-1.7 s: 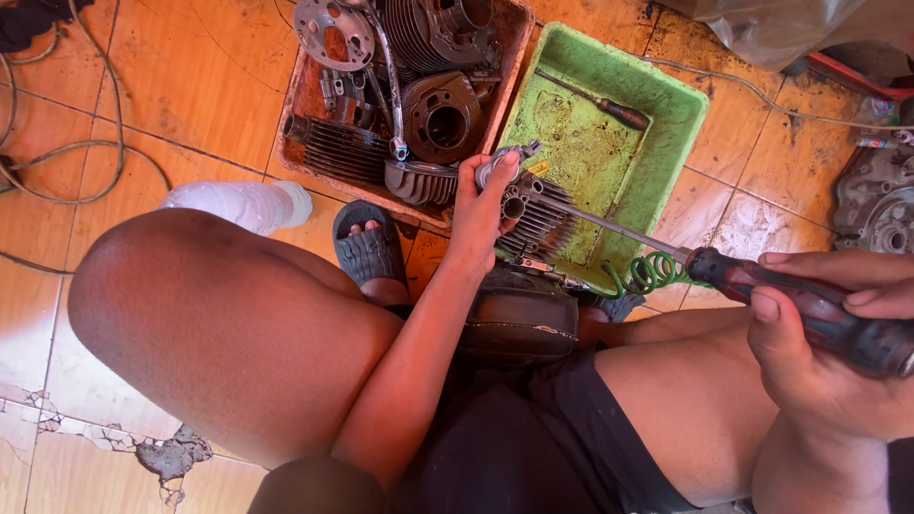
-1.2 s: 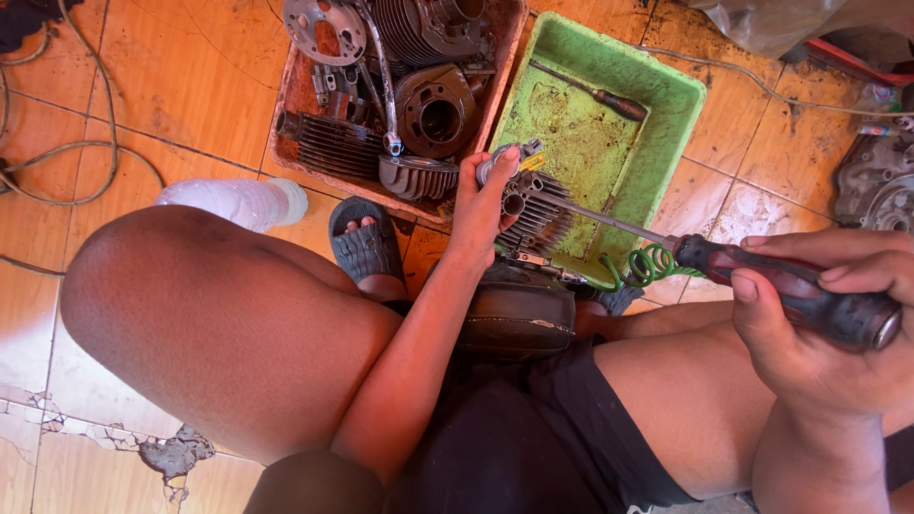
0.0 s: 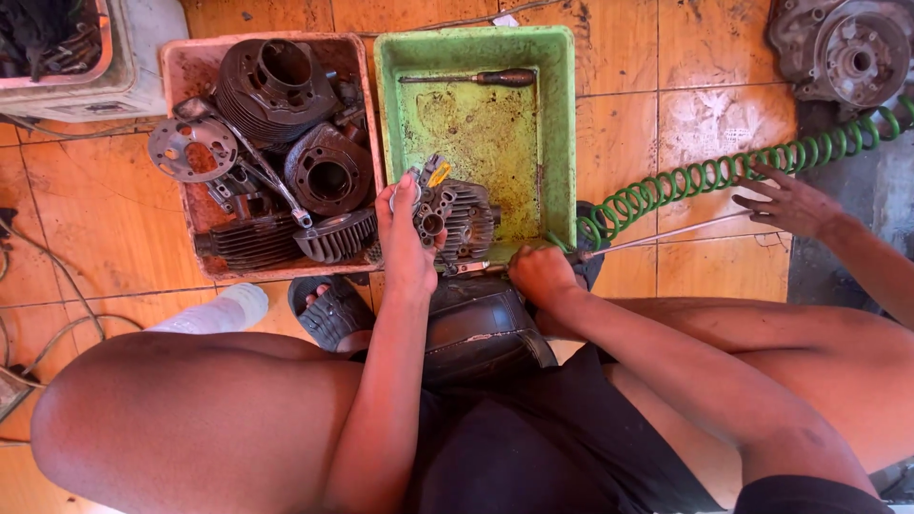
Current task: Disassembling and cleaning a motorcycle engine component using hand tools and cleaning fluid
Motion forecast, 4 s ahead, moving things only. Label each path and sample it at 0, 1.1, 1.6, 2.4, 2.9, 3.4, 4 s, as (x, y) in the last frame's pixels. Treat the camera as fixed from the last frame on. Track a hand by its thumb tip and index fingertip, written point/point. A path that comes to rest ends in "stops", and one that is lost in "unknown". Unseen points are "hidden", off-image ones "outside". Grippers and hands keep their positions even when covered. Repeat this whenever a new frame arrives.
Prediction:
grey metal carburetor body: (427, 208) (509, 218) (632, 229) (387, 251) (409, 232) (418, 228) (418, 228)
long screwdriver with red and black handle: (628, 244) hidden hidden (490, 200) (550, 264) (500, 219) (490, 226)
air blow gun with green coiled hose: (478, 267) (638, 185) (669, 195) hidden hidden hidden hidden
left hand: (405, 179)/(403, 190) (496, 182)/(494, 197) (628, 193)/(616, 205) (341, 229)/(360, 220) (380, 213)/(392, 218) (388, 217)/(396, 223) (389, 219)/(398, 225)
right hand: (527, 267)/(528, 264) (650, 230)/(653, 234) (687, 224)/(692, 229) (496, 162)/(521, 130) (639, 321)/(665, 291) (501, 217)/(532, 172) (487, 227)/(528, 179)

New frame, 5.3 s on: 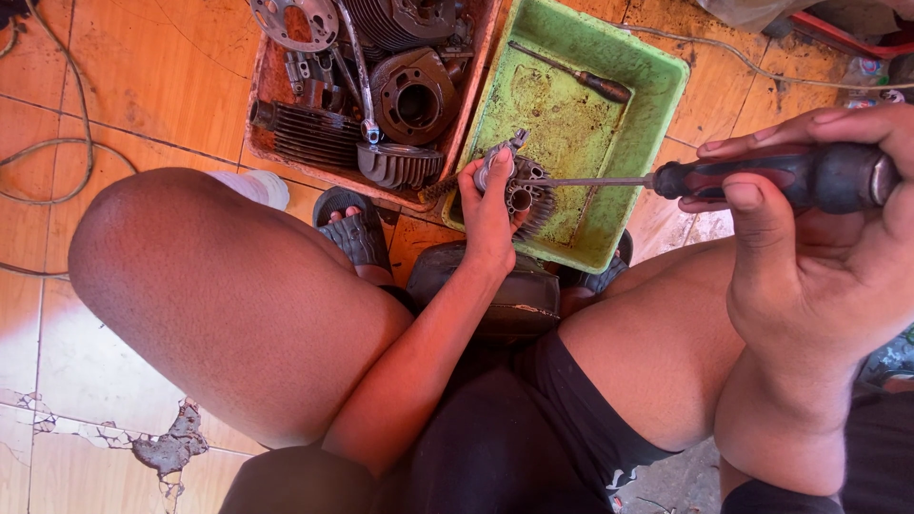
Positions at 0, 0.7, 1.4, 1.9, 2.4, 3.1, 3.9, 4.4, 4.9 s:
grey metal carburetor body: (513, 177) (514, 183) (524, 192) (526, 185) (524, 185) (516, 183) (481, 170) (501, 180) (512, 182)
long screwdriver with red and black handle: (683, 181) (655, 232) (659, 188) (672, 166) (679, 153) (677, 206) (580, 196) (644, 166) (656, 168)
left hand: (501, 155)/(492, 165) (499, 160)/(494, 165) (515, 161)/(509, 167) (519, 161)/(508, 166) (519, 161)/(507, 165) (503, 161)/(496, 164) (467, 174)/(455, 163) (486, 160)/(477, 171) (502, 155)/(493, 171)
right hand: (746, 167)/(819, 133) (671, 283)/(737, 221) (684, 122)/(737, 90) (788, 185)/(716, 83) (713, 154)/(728, 71) (707, 228)/(724, 187) (615, 309)/(660, 246) (705, 178)/(711, 114) (693, 122)/(746, 107)

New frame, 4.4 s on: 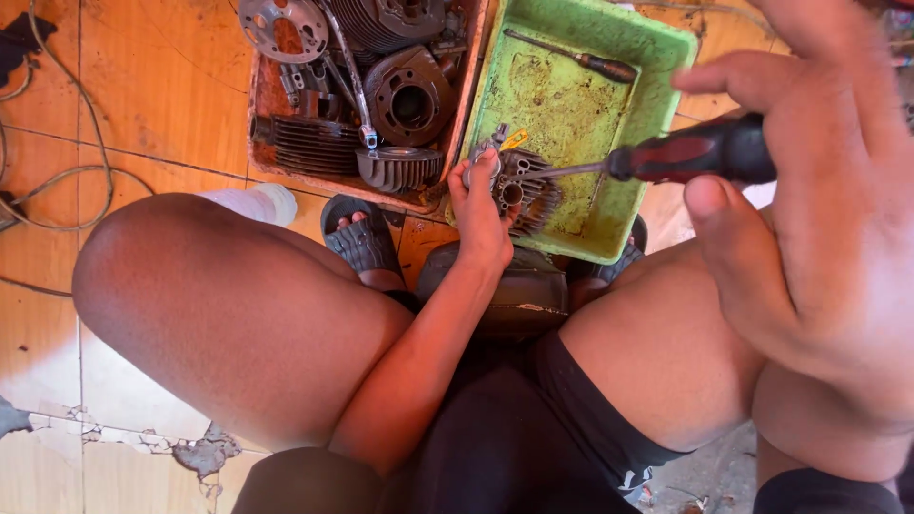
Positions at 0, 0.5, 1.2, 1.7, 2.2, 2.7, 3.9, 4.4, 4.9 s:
grey metal carburetor body: (504, 176) (516, 177) (525, 185) (527, 183) (528, 185) (529, 189) (526, 179) (530, 173) (524, 167)
long screwdriver with red and black handle: (636, 163) (652, 162) (667, 161) (677, 179) (666, 190) (674, 189) (732, 252) (740, 193) (709, 191)
left hand: (487, 157)/(481, 168) (503, 151)/(496, 167) (516, 154)/(507, 168) (517, 155)/(507, 168) (529, 159)/(513, 166) (528, 162)/(514, 172) (520, 157)/(509, 154) (528, 160)/(512, 153) (516, 154)/(504, 155)
right hand: (699, 175)/(708, 100) (688, 111)/(748, 89) (745, 120)/(789, 17) (716, 142)/(775, 106) (677, 178)/(751, 132) (703, 161)/(756, 96) (806, 254)/(835, 237) (858, 212)/(884, 196) (803, 205)/(848, 186)

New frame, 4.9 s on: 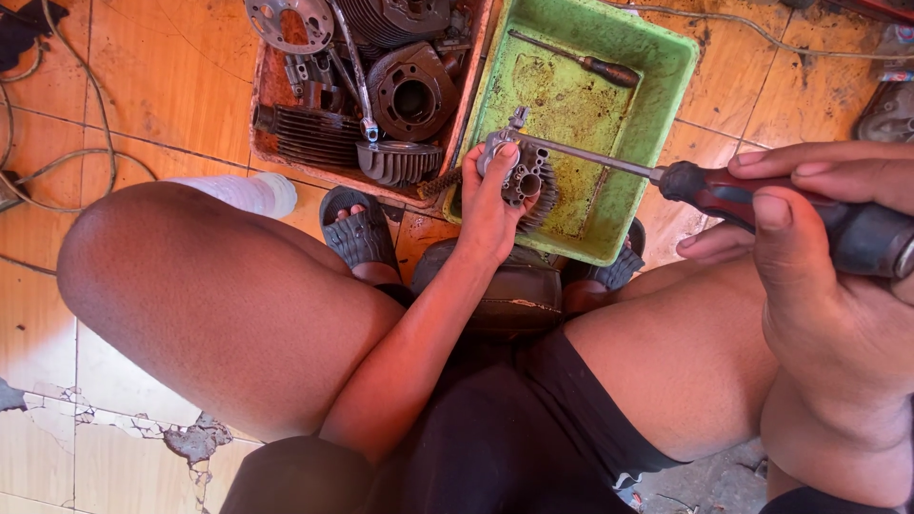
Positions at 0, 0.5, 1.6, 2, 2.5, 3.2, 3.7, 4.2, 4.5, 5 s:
grey metal carburetor body: (517, 163) (516, 162) (531, 169) (544, 176) (561, 179) (561, 185) stops
long screwdriver with red and black handle: (685, 181) (670, 181) (753, 193) hidden hidden hidden hidden hidden hidden hidden
left hand: (509, 149)/(498, 150) (508, 149)/(498, 151) (534, 161)/(522, 153) (561, 181)/(542, 155) (577, 201)/(556, 159) (567, 187)/(559, 158) (565, 185)/(562, 162) stops
right hand: (774, 196)/(818, 178) (753, 190)/(795, 168) (848, 212)/(806, 186) (593, 181)/(574, 158) (590, 184)/(595, 180) (596, 181)/(594, 182) (600, 179)/(602, 183) (600, 177)/(601, 181) (595, 177)/(601, 178) (588, 175)/(596, 167)

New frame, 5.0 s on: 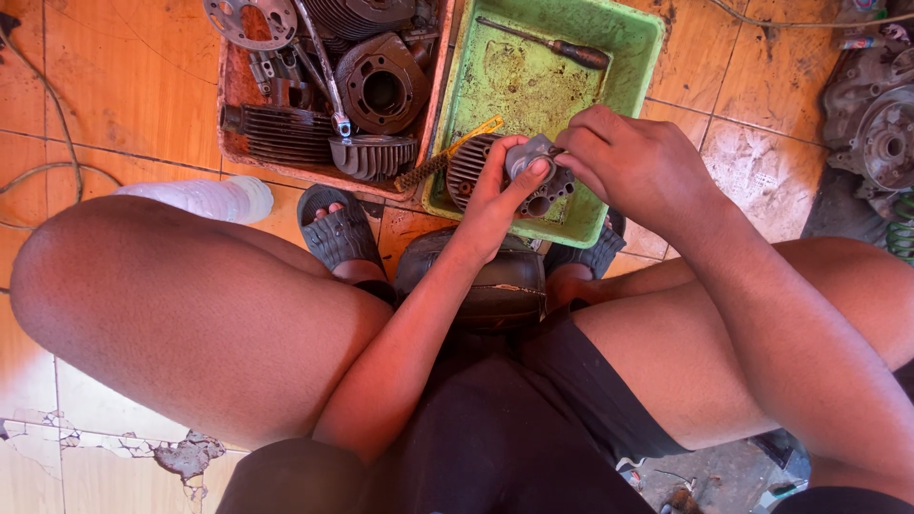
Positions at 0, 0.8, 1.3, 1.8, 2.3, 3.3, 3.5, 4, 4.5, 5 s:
grey metal carburetor body: (537, 171) (508, 148) (482, 143) (487, 150) (490, 153) stops
long screwdriver with red and black handle: hidden (652, 67) (689, 133) (678, 140) (685, 145) (706, 128) (708, 127) (708, 127) (708, 122) (709, 116)
left hand: (537, 162)/(531, 147) (514, 157)/(490, 140) (499, 135)/(465, 145) (498, 135)/(472, 148) (501, 136)/(474, 149) (506, 141)/(478, 148) stops
right hand: (564, 154)/(571, 145) (650, 62)/(664, 24) (829, 173)/(840, 174) (810, 174)/(817, 175) (816, 175)/(826, 174) (854, 125)/(822, 102) (854, 132)/(821, 100) (846, 132)/(812, 100) unknown

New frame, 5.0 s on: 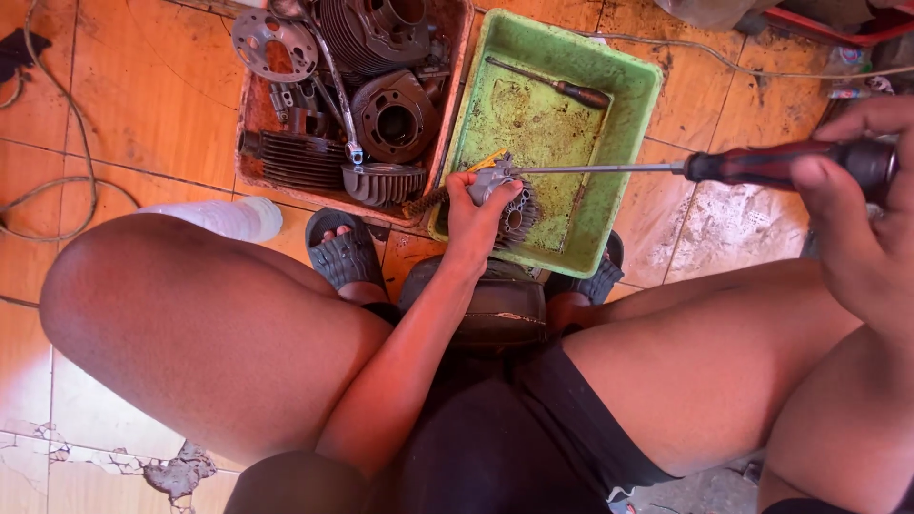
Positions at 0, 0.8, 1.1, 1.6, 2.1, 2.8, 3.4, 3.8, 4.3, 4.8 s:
long screwdriver with red and black handle: (700, 167) (634, 158) (653, 167) (662, 130) (657, 137) (633, 173) (645, 174) (644, 178) (638, 181) (641, 191)
right hand: (817, 159)/(836, 126) (690, 173)/(750, 80) (708, 151)/(773, 82) (706, 138)/(773, 52) (660, 153)/(758, 97) (668, 206)/(680, 132) (707, 208)/(685, 161) (709, 216)/(702, 166) (704, 219)/(695, 169) (690, 245)/(693, 180)

